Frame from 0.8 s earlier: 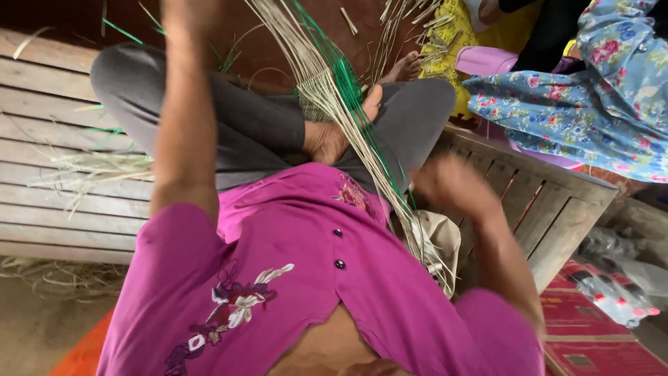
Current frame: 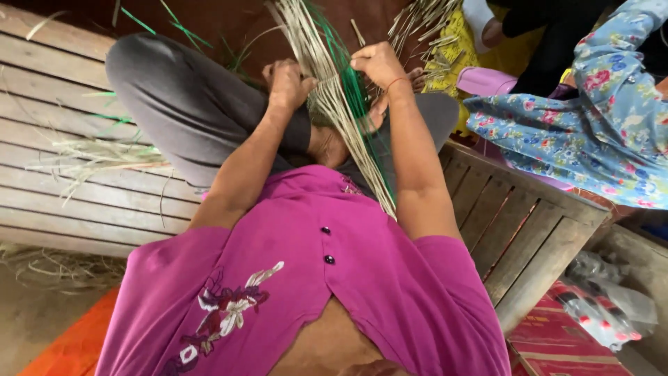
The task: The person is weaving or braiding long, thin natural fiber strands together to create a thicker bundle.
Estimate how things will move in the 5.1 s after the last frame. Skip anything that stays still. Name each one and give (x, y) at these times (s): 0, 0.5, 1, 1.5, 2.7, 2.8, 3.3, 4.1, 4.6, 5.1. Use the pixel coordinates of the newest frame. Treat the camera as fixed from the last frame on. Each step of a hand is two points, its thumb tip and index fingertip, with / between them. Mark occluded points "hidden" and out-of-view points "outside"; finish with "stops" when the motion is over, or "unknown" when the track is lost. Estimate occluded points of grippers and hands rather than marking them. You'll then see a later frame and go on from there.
woven bundle of natural and green fibers: (336, 89) (334, 91) (327, 95) (331, 85) (335, 91) (337, 89) (335, 89) (331, 89) (338, 109) (337, 91)
thin green fiber strand: hidden hidden hidden (413, 13) (326, 31) (328, 48) (403, 30) (337, 30) (342, 33) (348, 36)
left hand: (319, 79)/(302, 81) (312, 73)/(326, 52) (359, 145)/(360, 113) (354, 117)/(363, 99) (333, 62)/(336, 62) (333, 60)/(325, 62) (349, 67)/(342, 62) (332, 51)/(326, 54) (341, 66)/(346, 67) (339, 57)/(334, 53)
right hand: (350, 61)/(348, 56) (330, 52)/(331, 57) (342, 58)/(341, 43) outside (345, 44)/(355, 61) (338, 48)/(341, 68) outside (363, 22)/(356, 29) (306, 70)/(312, 91) (396, 14)/(377, 20)

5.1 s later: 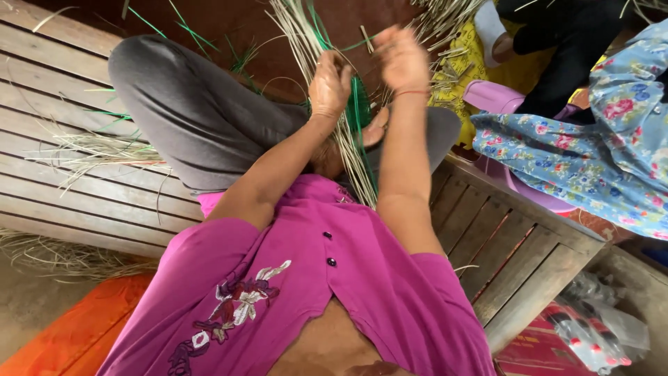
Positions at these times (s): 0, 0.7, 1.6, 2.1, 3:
thin green fiber strand: (357, 45) (339, 62) (334, 80) (334, 80) hidden
left hand: (347, 66)/(342, 62) (341, 71)/(337, 68) (315, 86)/(311, 88) (307, 91)/(303, 98) (315, 67)/(313, 63)
right hand: (407, 27)/(388, 31) (352, 61)/(363, 81) (352, 49)/(349, 46) (360, 65)/(359, 67) (373, 92)/(369, 98)

